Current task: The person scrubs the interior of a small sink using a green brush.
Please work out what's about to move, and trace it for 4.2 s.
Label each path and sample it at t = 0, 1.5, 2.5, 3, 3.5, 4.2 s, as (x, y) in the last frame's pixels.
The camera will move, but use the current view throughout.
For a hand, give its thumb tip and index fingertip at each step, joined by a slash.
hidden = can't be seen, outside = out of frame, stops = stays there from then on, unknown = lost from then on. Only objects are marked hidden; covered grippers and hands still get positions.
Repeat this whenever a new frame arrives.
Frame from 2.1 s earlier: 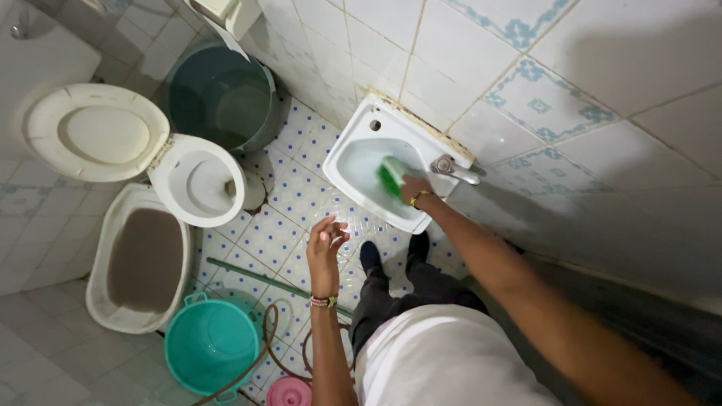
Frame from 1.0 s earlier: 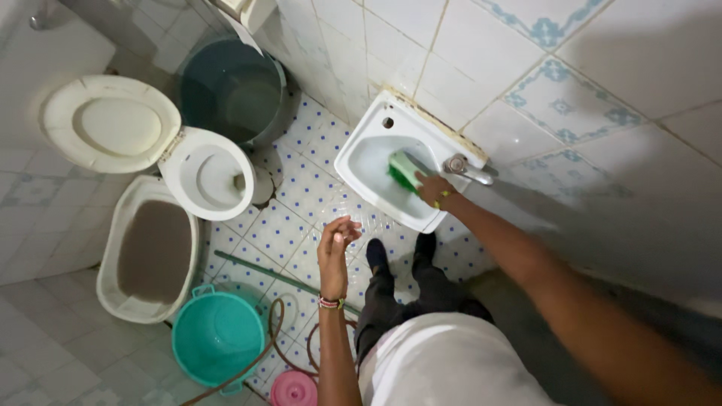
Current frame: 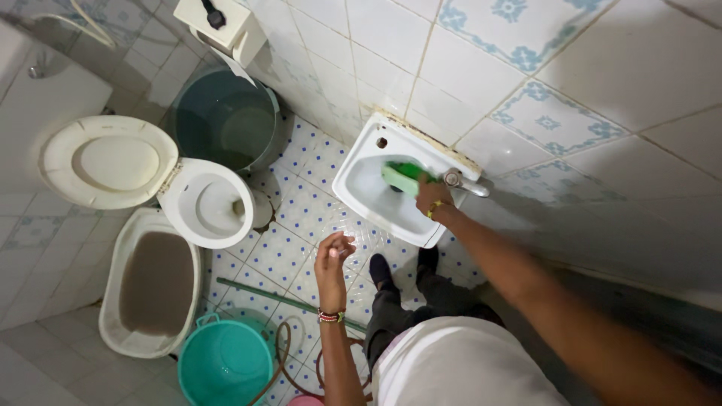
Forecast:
green scrub brush: (404, 178) (415, 185) (420, 191) (425, 187) (398, 186) hidden
left hand: (334, 248)/(341, 233) (362, 251)/(367, 241) (350, 266)/(357, 253) (403, 229)/(407, 225) (378, 245)/(378, 239) (351, 240)/(355, 232)
right hand: (417, 198)/(426, 179) (417, 209)/(428, 208) (421, 215)/(432, 217) (431, 215)/(440, 207) (418, 186)/(419, 184) (402, 183)/(401, 178)

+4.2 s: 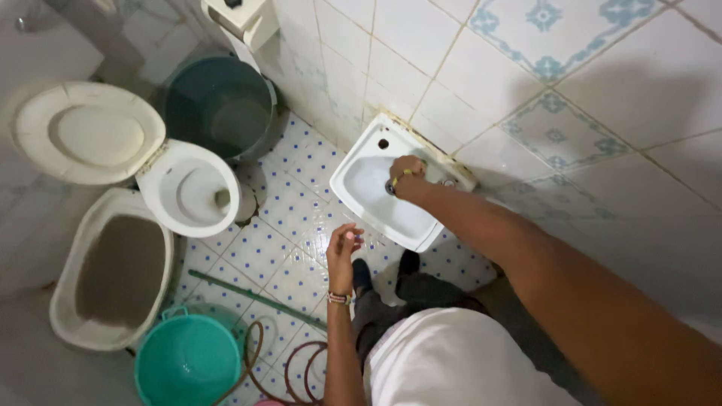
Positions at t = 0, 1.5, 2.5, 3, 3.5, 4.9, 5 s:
green scrub brush: hidden (439, 197) (417, 218) (408, 218) (422, 218) (420, 199) (421, 200)
left hand: (351, 234)/(355, 227) (370, 261)/(376, 256) (391, 240)/(388, 229) (396, 246)/(389, 228) (421, 227)/(413, 245) (429, 209)/(427, 230) (430, 212)/(432, 230)
right hand: (404, 182)/(404, 176) (434, 228)/(436, 230) (517, 251)/(506, 242) (546, 255)/(529, 245) (535, 248)/(516, 240) (572, 226)/(533, 219) (577, 233)/(537, 225)

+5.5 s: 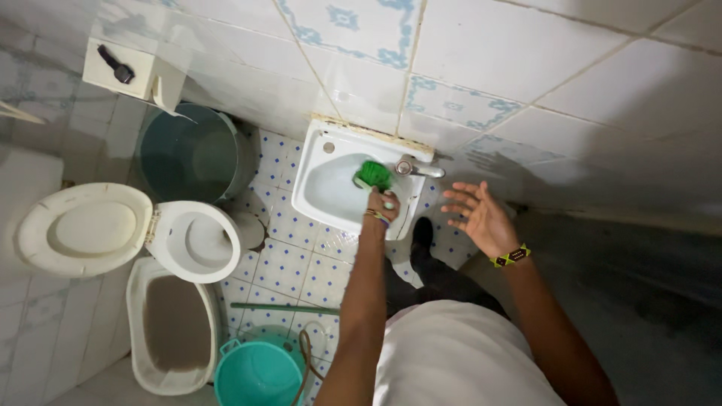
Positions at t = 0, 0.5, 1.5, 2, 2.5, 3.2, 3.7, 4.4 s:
green scrub brush: (372, 177) (368, 177) (367, 173) (332, 153) (335, 171) (338, 170) (336, 168) (325, 167)
left hand: (374, 181)/(384, 187) (370, 182)/(381, 184) (367, 170)/(377, 172) (350, 182)/(346, 197) (348, 204)/(335, 209) (342, 204)/(324, 207) (343, 204)/(329, 209) (330, 204)/(320, 207)
right hand: (487, 184)/(455, 187) (486, 189)/(457, 189) (475, 189)/(447, 189) (479, 188)/(452, 187) (484, 191)/(456, 189) (467, 193)/(441, 192) (449, 192)/(420, 196) (450, 194)/(423, 198)

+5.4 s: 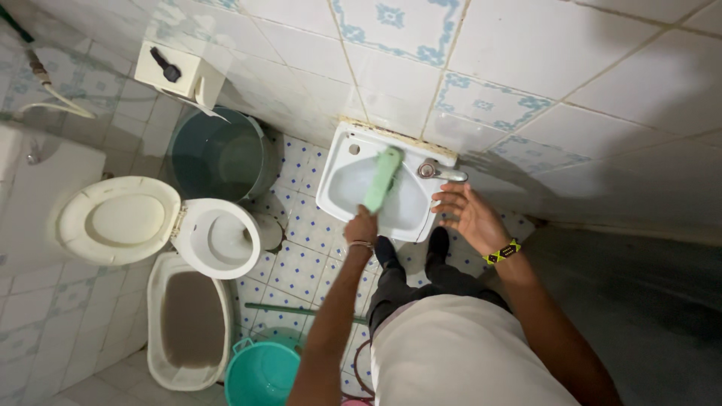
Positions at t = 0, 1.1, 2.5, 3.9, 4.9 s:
green scrub brush: (382, 179) (364, 195) (361, 178) (358, 189) (381, 171)
left hand: (374, 213)/(362, 211) (379, 240)/(376, 223) (296, 204)/(303, 194) (294, 212)/(298, 199) (279, 221)/(281, 207)
right hand: (469, 186)/(444, 189) (374, 205)/(374, 217) (362, 177)/(373, 185) (374, 203)/(374, 182) (399, 186)/(384, 174)

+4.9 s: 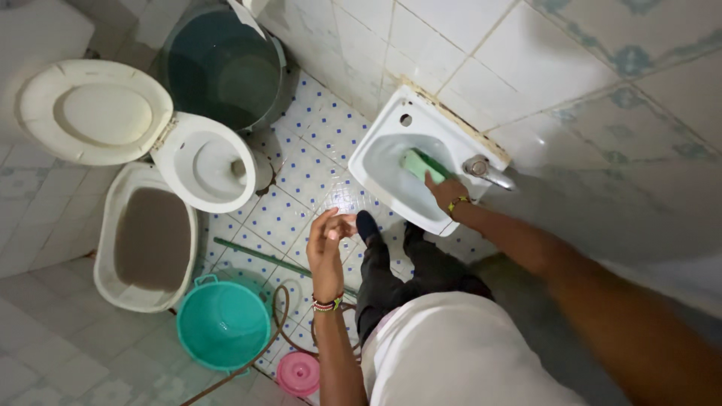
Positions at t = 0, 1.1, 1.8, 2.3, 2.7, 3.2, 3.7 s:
left hand: (335, 230)/(336, 209) (326, 220)/(331, 198) (319, 224)/(325, 200) (331, 229)/(338, 206) (346, 229)/(350, 206) (353, 235)/(355, 212) (366, 234)/(366, 209)
right hand: (440, 190)/(426, 172) (421, 195)/(425, 174) (438, 189)/(446, 171) (433, 195)/(453, 183) (435, 201)/(444, 214) (432, 183)/(437, 209) (438, 180)/(448, 208)

